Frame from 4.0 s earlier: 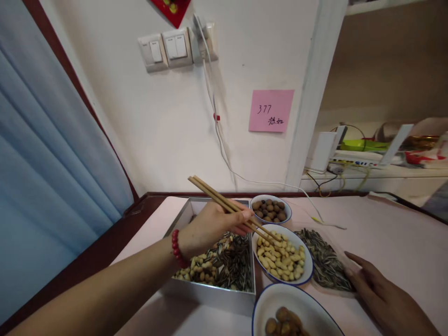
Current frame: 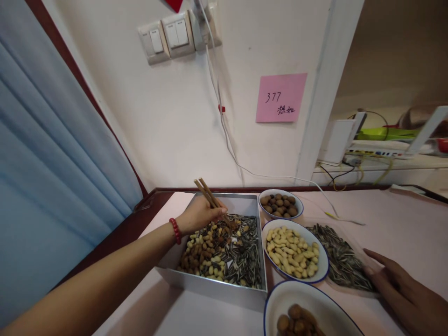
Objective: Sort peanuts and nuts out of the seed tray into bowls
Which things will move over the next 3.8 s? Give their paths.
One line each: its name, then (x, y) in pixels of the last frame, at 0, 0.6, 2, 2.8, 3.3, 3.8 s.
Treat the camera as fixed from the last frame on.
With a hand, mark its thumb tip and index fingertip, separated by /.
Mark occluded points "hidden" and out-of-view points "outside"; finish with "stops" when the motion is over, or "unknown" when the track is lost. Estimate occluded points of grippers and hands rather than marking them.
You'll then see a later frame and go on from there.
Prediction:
pair of wooden chopsticks: (212, 200) (216, 206) (236, 199) (187, 209) (193, 217) (188, 208)
left hand: (229, 212)/(227, 214) (234, 218)/(233, 219) (261, 205)/(257, 207) (206, 222)/(205, 224) (207, 227)/(207, 227) (207, 211)/(203, 213)

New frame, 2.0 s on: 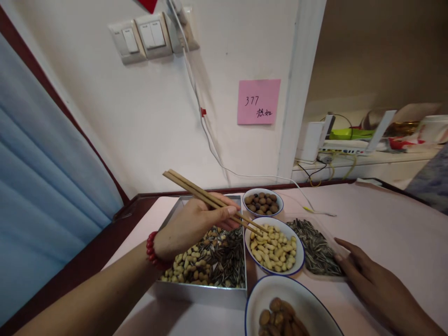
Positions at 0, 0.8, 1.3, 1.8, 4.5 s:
pair of wooden chopsticks: (215, 203) (167, 216) (175, 223) (169, 215) (160, 209)
left hand: (237, 207)/(236, 208) (188, 228)/(187, 230) (190, 232)/(190, 232) (189, 217)/(185, 219) (184, 211)/(183, 213)

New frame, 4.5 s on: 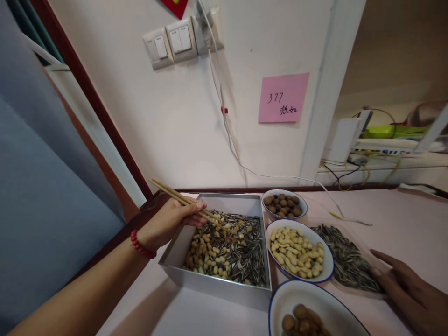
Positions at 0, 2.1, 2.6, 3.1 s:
pair of wooden chopsticks: (186, 202) (183, 212) (194, 216) (186, 208)
left hand: (207, 205)/(205, 207) (203, 216)/(198, 220) (209, 227)/(206, 231) (206, 208)/(202, 213)

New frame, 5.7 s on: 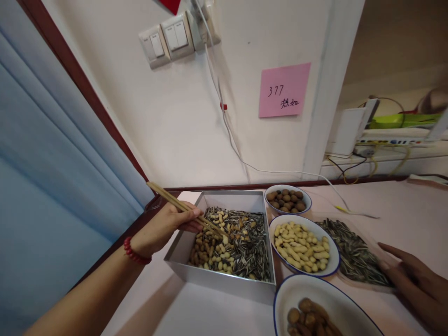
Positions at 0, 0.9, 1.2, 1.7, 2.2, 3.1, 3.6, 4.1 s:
pair of wooden chopsticks: (187, 210) (221, 192) (190, 209) (197, 223) (198, 226) (202, 222) (207, 225) (193, 207)
left hand: (204, 210)/(203, 215) (248, 198)/(246, 201) (215, 219)/(214, 221) (215, 235)/(216, 236) (215, 235)/(217, 236) (218, 232)/(220, 230) (219, 231)/(221, 234) (212, 208)/(212, 210)

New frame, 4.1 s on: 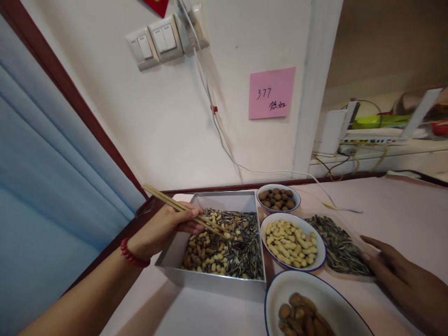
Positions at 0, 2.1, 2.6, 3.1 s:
pair of wooden chopsticks: (184, 210) (188, 225) (190, 225) (188, 205)
left hand: (204, 211)/(204, 212) (206, 236)/(208, 238) (208, 235)/(207, 239) (213, 208)/(214, 211)

